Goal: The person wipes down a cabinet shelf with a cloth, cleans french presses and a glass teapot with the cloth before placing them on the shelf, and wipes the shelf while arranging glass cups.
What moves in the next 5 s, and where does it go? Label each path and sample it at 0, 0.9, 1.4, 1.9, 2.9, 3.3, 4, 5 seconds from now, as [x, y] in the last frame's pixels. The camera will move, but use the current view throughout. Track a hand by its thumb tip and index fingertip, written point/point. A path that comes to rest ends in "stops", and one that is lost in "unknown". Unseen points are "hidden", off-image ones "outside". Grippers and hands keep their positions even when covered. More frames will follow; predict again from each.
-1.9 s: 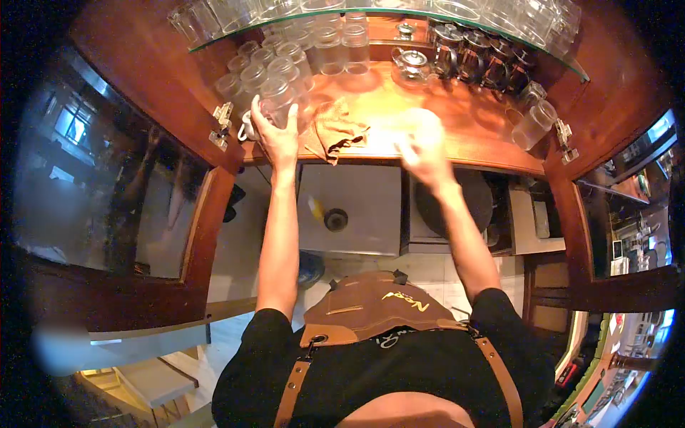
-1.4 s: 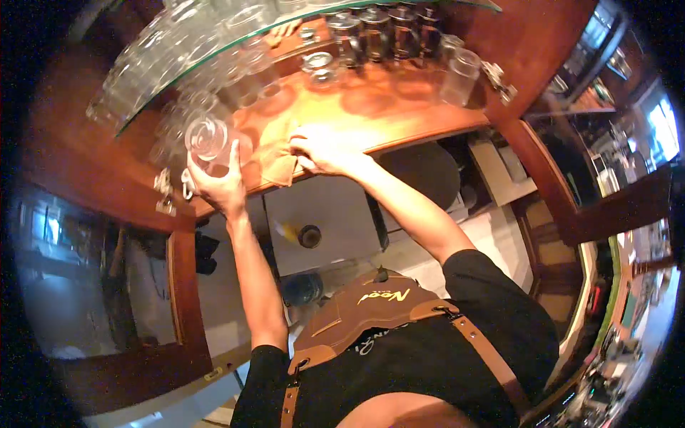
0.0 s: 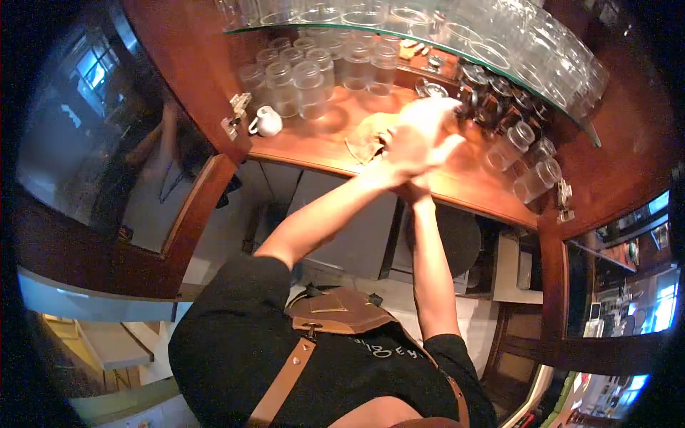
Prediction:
brown cloth: [370, 137] [384, 142] [383, 139] [374, 136] [376, 147] [380, 148] [400, 174] [379, 147]
ribbed glass jar: [310, 90] [359, 92] [512, 167] stops
ribbed glass jar: [321, 68] [321, 68] [321, 68] [321, 68] [327, 77] [411, 101] [489, 132] [492, 124]
ribbed glass jar: [283, 89] [283, 89] [283, 89] [283, 89] [283, 89] [283, 89] [283, 89] [320, 87]
left hand: [457, 141]/[452, 103] [366, 90]/[365, 66] [524, 165]/[531, 146] [528, 175]/[530, 144] [337, 64]/[323, 49] [416, 82]/[414, 62] [504, 130]/[499, 104] [324, 72]/[326, 53]
right hand: [383, 156]/[385, 134] [375, 157]/[381, 143] [375, 159]/[383, 141] [375, 159]/[379, 142] [384, 162]/[390, 154] stops

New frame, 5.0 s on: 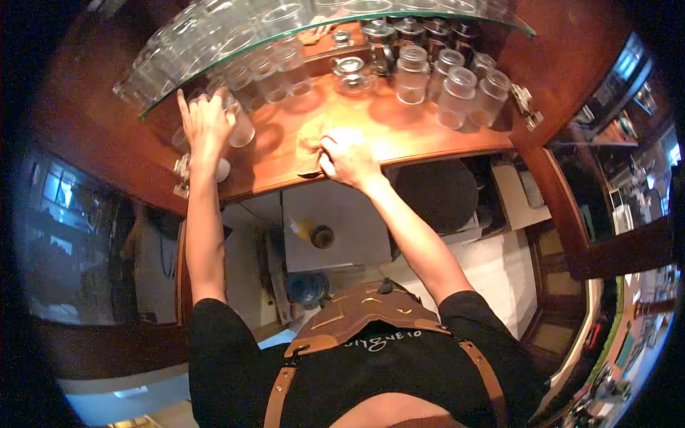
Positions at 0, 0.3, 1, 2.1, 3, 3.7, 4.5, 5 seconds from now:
brown cloth: [311, 144] [321, 159] [311, 138] [308, 152] [334, 157] [303, 157] [317, 160] [353, 192]
ribbed glass jar: [237, 120] [379, 95] [418, 100] stops
ribbed glass jar: hidden [220, 116] [220, 116] [287, 95] [379, 88] [382, 79] stops
ribbed glass jar: hidden hidden hidden hidden hidden [196, 131] [260, 104] [349, 93]
left hand: [232, 106]/[225, 88] [373, 83]/[370, 55] [430, 95]/[408, 63] [285, 82]/[281, 59] [385, 77]/[368, 51] [191, 138]/[188, 130] [236, 105]/[245, 70] [339, 84]/[347, 61]
right hand: [323, 156]/[327, 147] [326, 160]/[329, 148] [323, 162]/[319, 147] [322, 157]/[325, 148] [331, 161]/[340, 153] [323, 154]/[325, 145] [323, 165]/[315, 151] [371, 195]/[365, 186]

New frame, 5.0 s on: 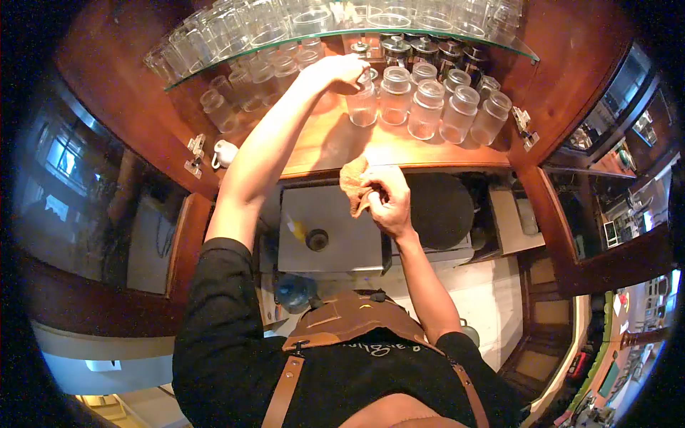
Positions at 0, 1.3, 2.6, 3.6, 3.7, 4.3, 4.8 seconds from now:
brown cloth: [356, 184] [367, 156] [342, 163] [306, 146] stops
ribbed glass jar: [246, 91] [320, 96] [396, 118] stops
ribbed glass jar: [312, 72] [312, 72] [312, 72] [289, 74] [290, 74] [287, 244] [350, 242]
left hand: [353, 90]/[364, 70] [318, 83]/[322, 65] [352, 105]/[343, 77] [222, 106]/[203, 96] [225, 107]/[205, 95] [292, 240]/[277, 227] [355, 244]/[347, 234]
right hand: [372, 191]/[368, 182] [380, 159]/[371, 151] [355, 165]/[348, 148] [279, 85]/[305, 55] [280, 85]/[305, 58] [285, 197]/[279, 159] [307, 155]/[301, 143]

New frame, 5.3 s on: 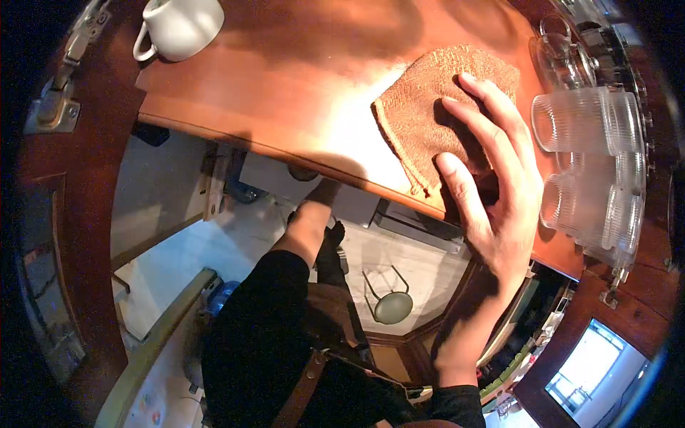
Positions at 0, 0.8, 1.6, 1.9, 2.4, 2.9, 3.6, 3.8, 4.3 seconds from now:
brown cloth: [439, 116] [439, 116] [441, 94] [440, 137] [380, 242] [360, 203] stops
ribbed glass jar: outside outside hidden [327, 314] [335, 199] hidden hidden hidden hidden
left hand: [365, 163]/[360, 147] [434, 77]/[400, 51] unknown
right hand: [451, 156]/[453, 106] [462, 170]/[473, 121] [465, 168]/[491, 150] [483, 180]/[497, 177] [388, 258]/[390, 248] [374, 327]/[387, 312] [389, 295]/[401, 276] [418, 320]/[436, 289] [421, 123]/[485, 47]

